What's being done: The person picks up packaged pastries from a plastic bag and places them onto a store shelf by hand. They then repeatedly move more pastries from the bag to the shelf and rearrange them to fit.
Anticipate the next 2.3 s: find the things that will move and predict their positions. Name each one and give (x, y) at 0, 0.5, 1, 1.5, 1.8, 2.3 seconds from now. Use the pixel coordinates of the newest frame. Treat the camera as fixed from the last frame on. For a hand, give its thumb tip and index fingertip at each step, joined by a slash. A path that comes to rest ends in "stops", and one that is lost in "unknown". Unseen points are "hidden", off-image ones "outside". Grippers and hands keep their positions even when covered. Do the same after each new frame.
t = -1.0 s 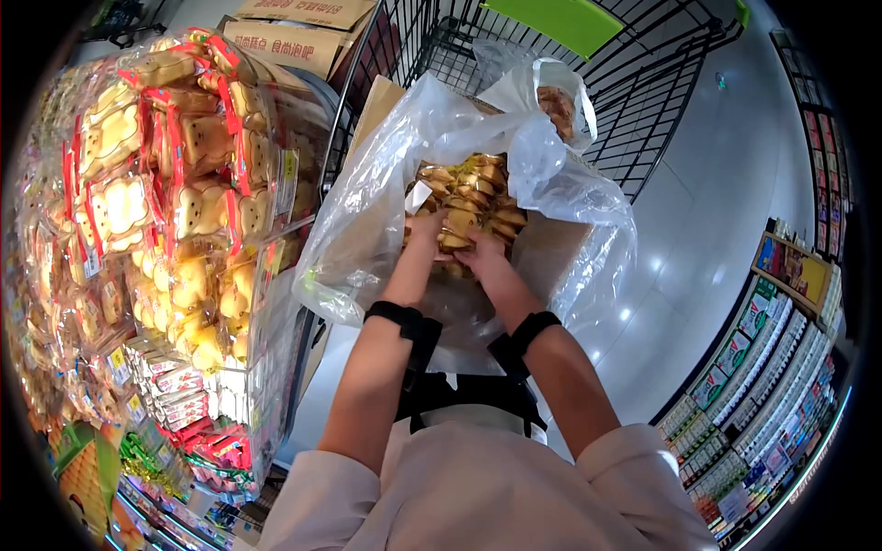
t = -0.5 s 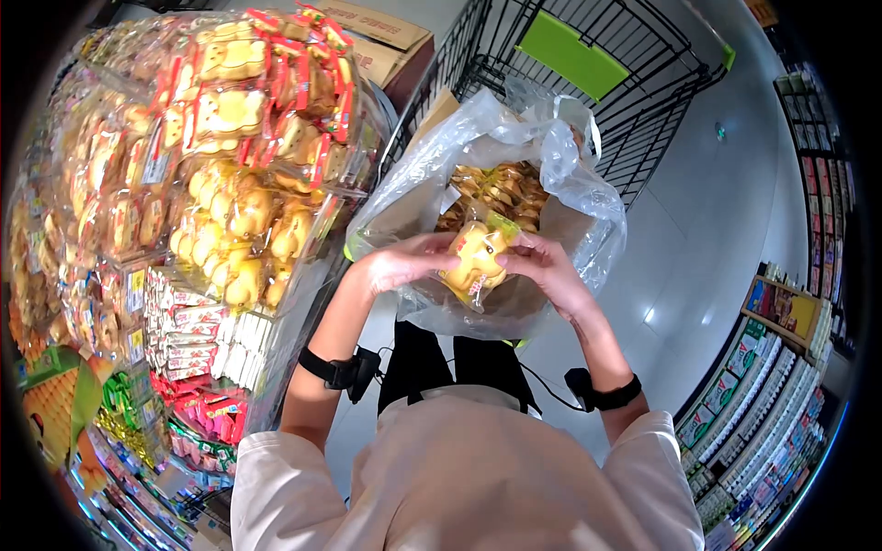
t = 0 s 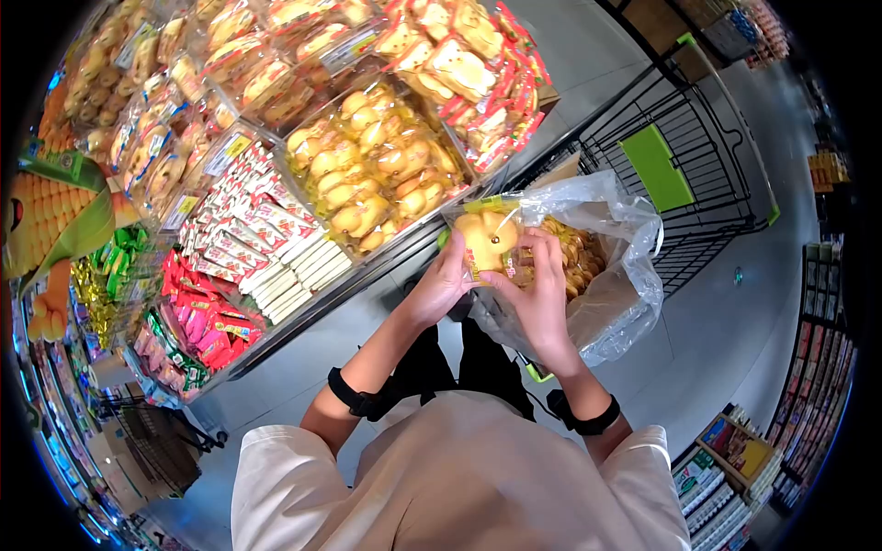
yellow pastry in clear wrapper: (488, 236) (413, 178) (399, 173) (402, 170) hidden hidden
yellow pastry in clear wrapper: (476, 277) (368, 252) (374, 243) (434, 219) (485, 195) (436, 142)
left hand: (458, 228)/(493, 224) (364, 258)/(369, 242) (370, 251)/(374, 233) (423, 238)/(424, 218) (446, 194)/(444, 159) (421, 182)/(419, 137)
right hand: (485, 277)/(518, 241) (448, 191)/(444, 165) (422, 175)/(427, 149) (430, 254)/(447, 216) (487, 220)/(505, 195) (442, 162)/(456, 133)

